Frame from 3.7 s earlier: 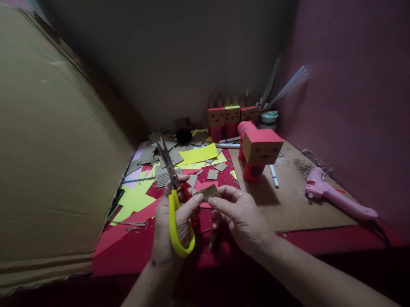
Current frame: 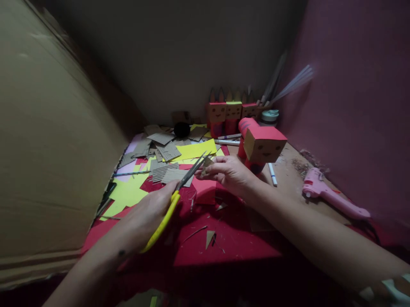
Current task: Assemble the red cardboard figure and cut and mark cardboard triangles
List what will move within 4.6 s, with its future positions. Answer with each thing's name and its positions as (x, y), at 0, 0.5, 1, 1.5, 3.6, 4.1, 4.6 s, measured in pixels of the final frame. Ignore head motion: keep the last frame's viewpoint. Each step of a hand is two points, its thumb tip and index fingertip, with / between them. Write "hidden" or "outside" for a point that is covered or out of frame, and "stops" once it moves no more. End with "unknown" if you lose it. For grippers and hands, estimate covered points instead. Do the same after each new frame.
yellow-handled scissors: (177, 191) (186, 194) (184, 198) (171, 175) hidden hidden hidden
small brown cardboard piece: (207, 165) (209, 171) (207, 172) (205, 174) (208, 178) (207, 178) (204, 178)
left hand: (182, 197)/(187, 187) (186, 203)/(194, 197) (175, 205)/(182, 201) (185, 184)/(184, 181) unknown
right hand: (203, 171)/(208, 170) (206, 175)/(213, 175) (205, 179)/(212, 177) (203, 180)/(204, 176) (203, 184)/(209, 179) (202, 185)/(205, 179) (202, 186)/(208, 182)

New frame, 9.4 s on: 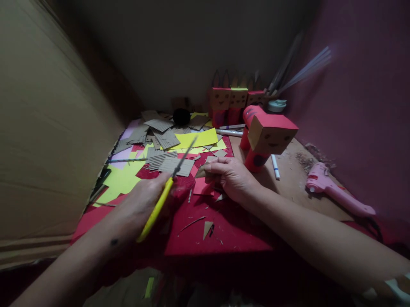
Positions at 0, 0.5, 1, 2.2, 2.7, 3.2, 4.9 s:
yellow-handled scissors: (172, 177) (176, 154) (208, 164) (181, 165) (187, 185) (193, 203) hidden
small brown cardboard piece: (202, 171) (202, 166) (214, 193) (210, 173) (228, 156) (226, 164) (210, 176)
left hand: (180, 184)/(176, 188) (209, 170)/(190, 151) (214, 199)/(221, 176) (211, 182)/(198, 161) unknown
right hand: (203, 168)/(207, 169) (204, 166)/(210, 165) (216, 198)/(221, 192) (204, 182)/(210, 181) (222, 159)/(226, 157) (219, 167)/(221, 161) (207, 184)/(212, 183)

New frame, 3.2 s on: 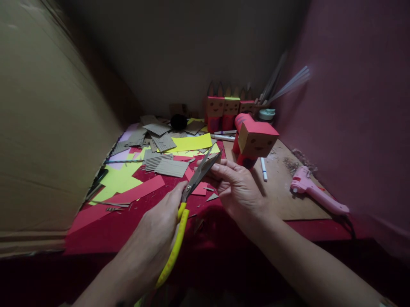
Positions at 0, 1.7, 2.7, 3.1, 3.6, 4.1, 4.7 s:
yellow-handled scissors: (184, 200) hidden (185, 151) (183, 151) (185, 152) (187, 154) (190, 157)
small brown cardboard piece: (214, 163) (201, 175) (203, 172) (202, 172) (202, 175) (202, 177) (201, 181)
right hand: (207, 165)/(209, 161) (198, 183)/(202, 182) (199, 174)/(204, 174) (201, 174)/(206, 174) (210, 175)/(202, 177) (204, 169)/(207, 176) (198, 181)/(203, 180)

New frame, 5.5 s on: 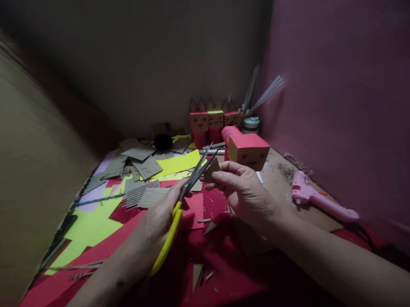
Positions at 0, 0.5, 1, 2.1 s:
yellow-handled scissors: (177, 196) (186, 203) (187, 202) hidden
small brown cardboard piece: (212, 170) (213, 172) (210, 172) (205, 175)
right hand: (211, 174)/(215, 170) (211, 171)/(220, 172) (208, 172)/(216, 172) (202, 175)/(210, 175)

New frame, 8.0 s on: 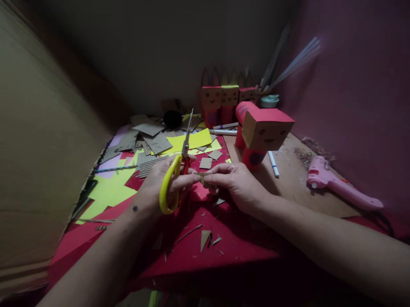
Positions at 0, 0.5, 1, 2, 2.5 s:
left hand: (201, 178)/(194, 160) (202, 178)/(196, 162) (206, 180)/(197, 164) stops
right hand: (203, 181)/(206, 184) (208, 171)/(211, 179) (204, 189)/(209, 192) (200, 187)/(205, 187) (201, 179)/(210, 178)

